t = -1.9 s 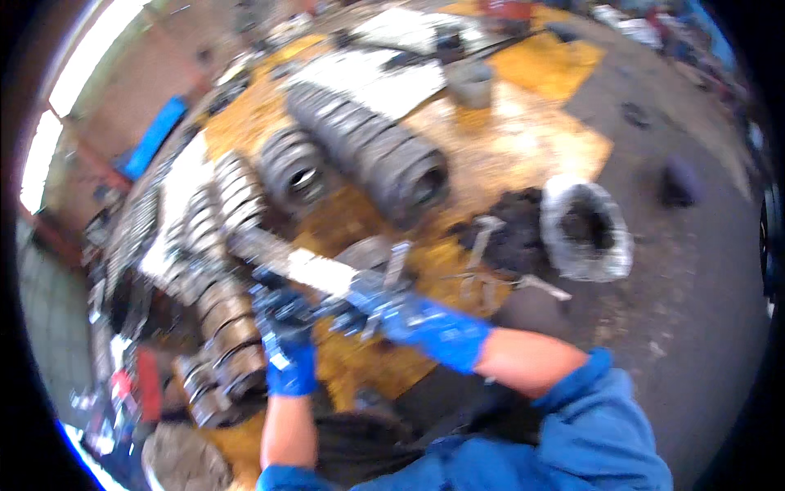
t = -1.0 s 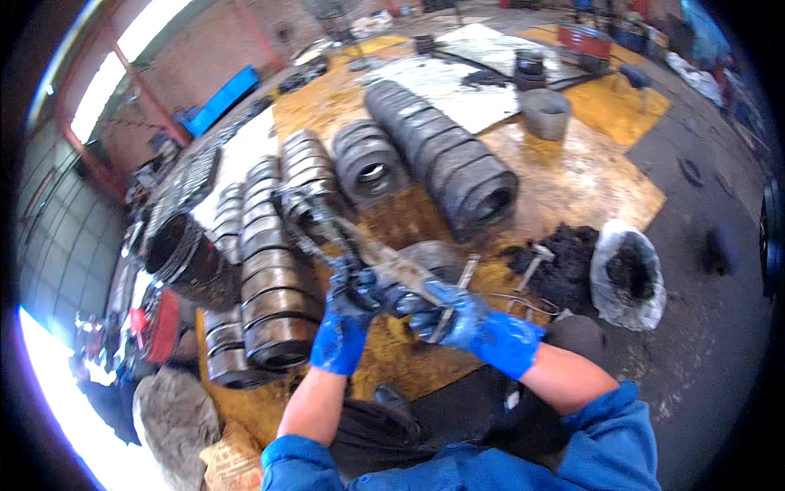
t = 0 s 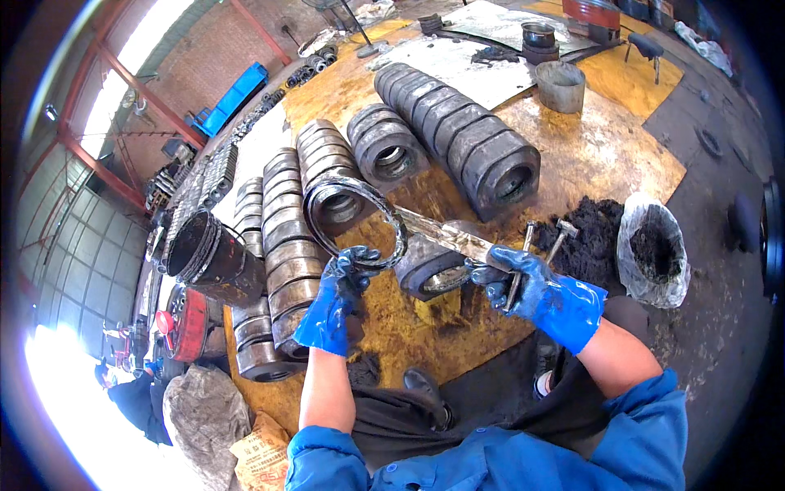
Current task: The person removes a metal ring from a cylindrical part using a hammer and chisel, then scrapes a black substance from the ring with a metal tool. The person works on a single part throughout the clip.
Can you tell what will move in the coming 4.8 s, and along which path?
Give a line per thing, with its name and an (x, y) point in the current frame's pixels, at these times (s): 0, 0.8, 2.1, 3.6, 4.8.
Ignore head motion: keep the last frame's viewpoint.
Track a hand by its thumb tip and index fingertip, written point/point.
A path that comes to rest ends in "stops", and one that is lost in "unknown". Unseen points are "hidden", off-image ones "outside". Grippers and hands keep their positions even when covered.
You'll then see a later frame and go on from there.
greasy black metal ring: (355, 223) (370, 237) (400, 256) (370, 200) (378, 201)
flat metal scraper with T-handle: (460, 241) (475, 241) (474, 246) (453, 248) (475, 217)
left hand: (351, 251)/(361, 250) (348, 261)/(359, 261) (369, 271)/(370, 277) (367, 240)/(370, 233) (365, 240)/(365, 234)
right hand: (497, 247)/(479, 260) (512, 243)/(491, 259) (508, 273)/(500, 258) (472, 261)/(462, 267) (497, 230)/(490, 228)

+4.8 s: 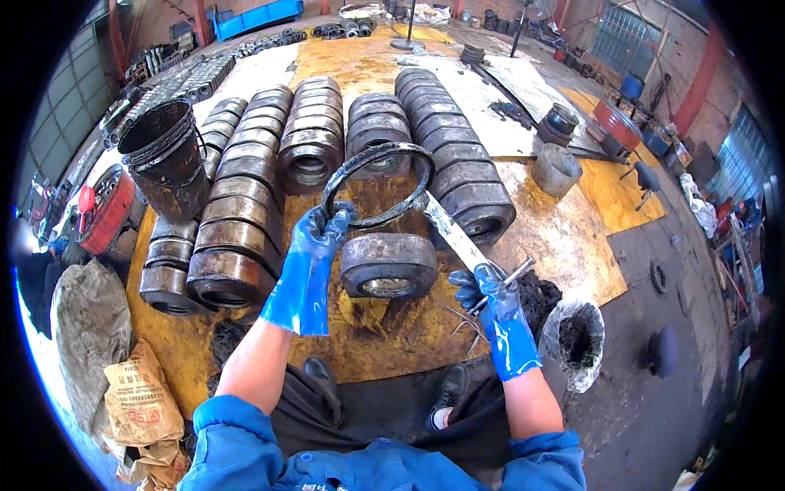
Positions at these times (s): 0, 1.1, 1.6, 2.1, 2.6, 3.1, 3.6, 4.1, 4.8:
greasy black metal ring: (378, 185) (358, 159) (370, 170) (378, 177) (373, 181) (363, 172) (360, 164) (383, 183) (389, 195)
flat metal scraper with T-handle: (462, 245) (438, 256) (439, 256) (444, 255) (451, 249) (435, 254) (425, 259) (455, 242) (447, 246)
left hand: (347, 215)/(348, 210) (338, 203)/(345, 192) (342, 206)/(346, 195) (343, 207)/(347, 198) (341, 212)/(343, 204) (340, 209)/(345, 204) (339, 208)/(346, 199) (353, 217)/(355, 208) (355, 219)/(352, 209)
right hand: (481, 266)/(469, 261) (463, 277)/(452, 277) (462, 277)/(448, 274) (465, 269)/(449, 268) (475, 266)/(458, 266) (462, 272)/(443, 271) (454, 273)/(432, 271) (484, 260)/(458, 256) (473, 261)/(448, 257)

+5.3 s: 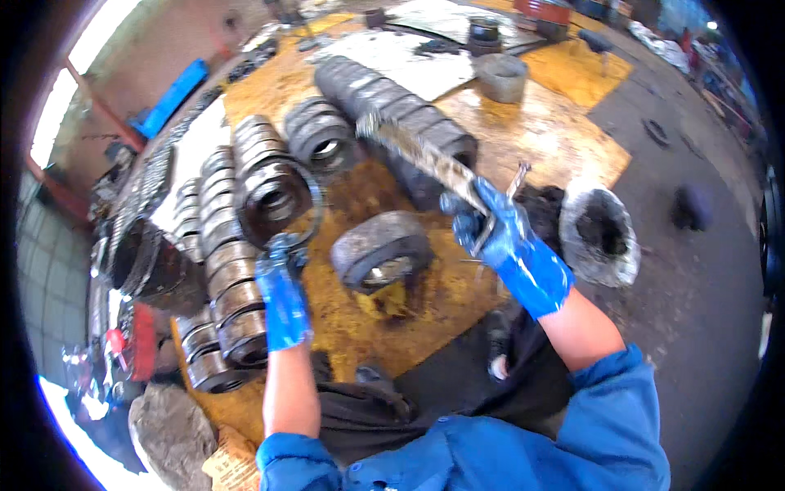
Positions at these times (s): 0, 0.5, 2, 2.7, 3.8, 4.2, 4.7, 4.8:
greasy black metal ring: (280, 205) (279, 210) (264, 211) (249, 207) (313, 206) (316, 208) (315, 205) (306, 202)
flat metal scraper with T-handle: (432, 162) (615, 242) (604, 305) (368, 233) (401, 185) (402, 205) (402, 206) (394, 215)
left hand: (280, 241)/(285, 238) (285, 256)/(292, 246) (277, 248)/(284, 238) (274, 242)/(276, 228) (313, 248)/(315, 243) (309, 250)/(308, 244) stops
right hand: (483, 176)/(453, 176) (613, 244)/(608, 241) (610, 329)/(602, 323) (390, 234)/(373, 241) (433, 202)/(414, 206) (429, 229)/(421, 216) (424, 230)/(420, 221) (418, 234)/(412, 234)

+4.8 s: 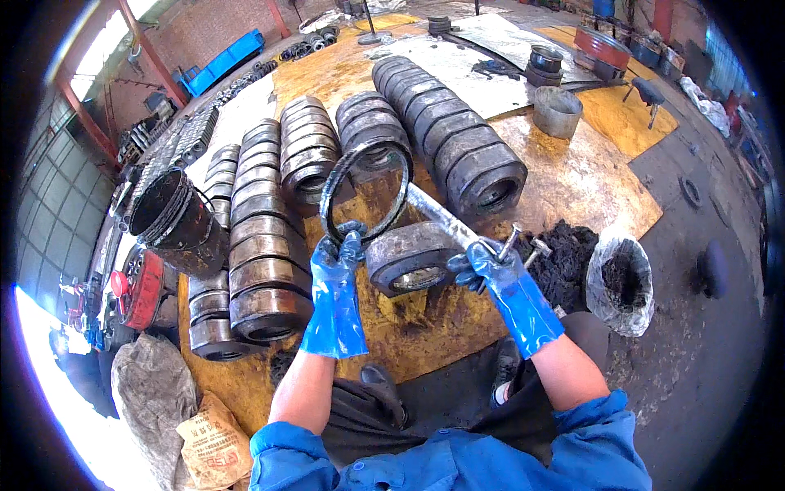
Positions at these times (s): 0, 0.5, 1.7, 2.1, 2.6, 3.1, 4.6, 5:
greasy black metal ring: (365, 191) (361, 189) (374, 197) (403, 207) (327, 182) (318, 192) (327, 185) (365, 198)
flat metal scraper with T-handle: (450, 225) (430, 254) (448, 236) (446, 240) (440, 210) (402, 249) (429, 253) (460, 218)
left hand: (355, 236)/(356, 228) (349, 235)/(349, 225) (349, 238)/(345, 228) (365, 239)/(362, 229) (326, 227)/(332, 218) (336, 241)/(348, 227) (329, 232)/(332, 222) (346, 242)/(351, 235)
right hand: (470, 248)/(461, 246) (455, 256)/(436, 260) (471, 258)/(459, 258) (456, 264)/(451, 259) (474, 251)/(457, 245) (442, 271)/(413, 274) (470, 262)/(445, 270) (505, 237)/(480, 242)

